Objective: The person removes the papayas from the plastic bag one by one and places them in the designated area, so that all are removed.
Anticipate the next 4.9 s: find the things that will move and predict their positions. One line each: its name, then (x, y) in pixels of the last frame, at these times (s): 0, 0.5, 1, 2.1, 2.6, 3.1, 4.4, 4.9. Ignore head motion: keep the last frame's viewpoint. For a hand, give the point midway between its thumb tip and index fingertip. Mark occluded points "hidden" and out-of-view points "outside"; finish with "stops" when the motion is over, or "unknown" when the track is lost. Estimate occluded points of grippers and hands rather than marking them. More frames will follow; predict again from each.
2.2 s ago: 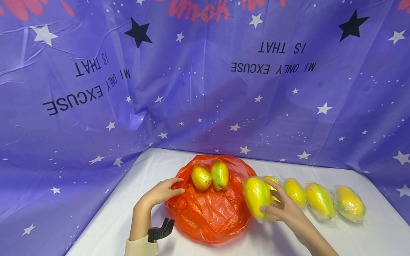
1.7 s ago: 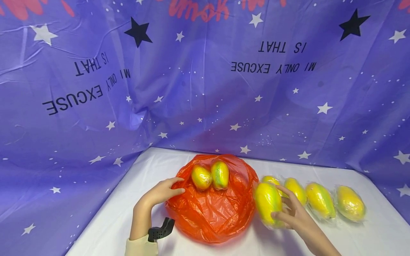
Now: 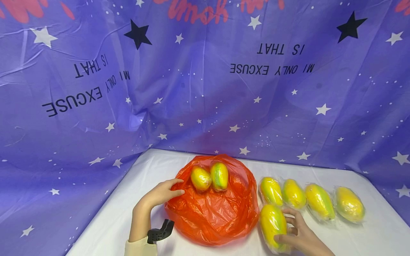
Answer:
right hand: (279, 223) (282, 225) (282, 228) (280, 226) (282, 224) (283, 222) (274, 194) (255, 185)

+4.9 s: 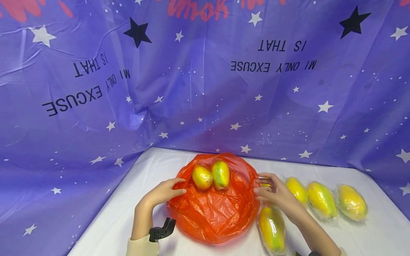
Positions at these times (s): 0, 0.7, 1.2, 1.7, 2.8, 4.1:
right hand: (257, 184) (240, 178) (231, 173) (224, 171) stops

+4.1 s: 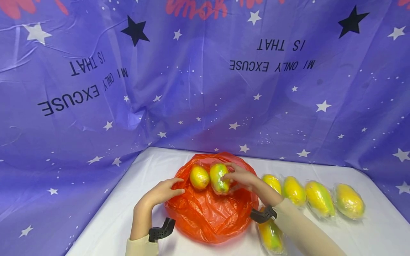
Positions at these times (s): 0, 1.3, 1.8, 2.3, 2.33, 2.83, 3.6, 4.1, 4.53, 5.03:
plastic-wrapped yellow-green papaya: (220, 178) (228, 188) (238, 192) (243, 196) (244, 196) (253, 201) (267, 206) (285, 212) (296, 216) (303, 224)
right hand: (221, 173) (232, 181) (244, 186) (249, 190) (250, 191) (259, 194) (276, 198) (293, 204) (305, 210) (311, 215)

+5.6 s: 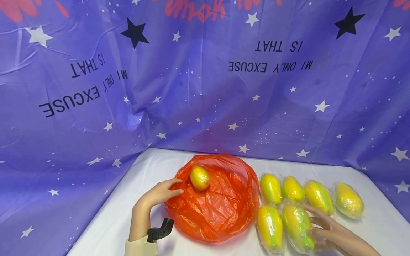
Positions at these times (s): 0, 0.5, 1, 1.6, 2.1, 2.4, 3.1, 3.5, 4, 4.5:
right hand: (305, 218) (302, 219) (303, 219) (307, 211) (301, 200) (288, 194) (254, 185) (241, 178) (232, 173) (223, 171)

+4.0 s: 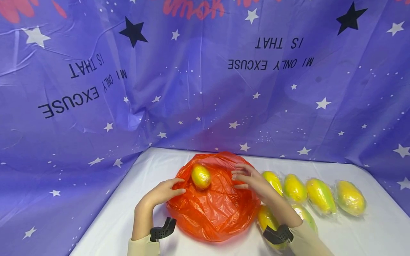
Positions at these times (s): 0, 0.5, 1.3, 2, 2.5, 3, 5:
plastic-wrapped yellow papaya: (201, 177) (201, 177) (201, 177) (201, 177) (202, 176) (202, 177) (218, 187)
right hand: (233, 172) (224, 169) (213, 169) (203, 172) (202, 173) (204, 173) (224, 185)

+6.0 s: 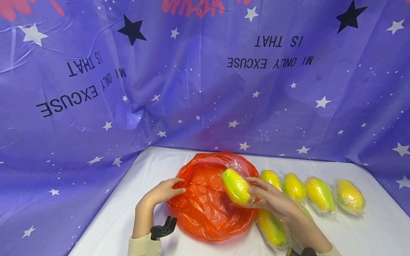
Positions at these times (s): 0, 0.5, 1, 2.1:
plastic-wrapped yellow papaya: (238, 187) (254, 187) (268, 189) (296, 197)
right hand: (245, 186) (264, 186) (279, 189) (311, 201)

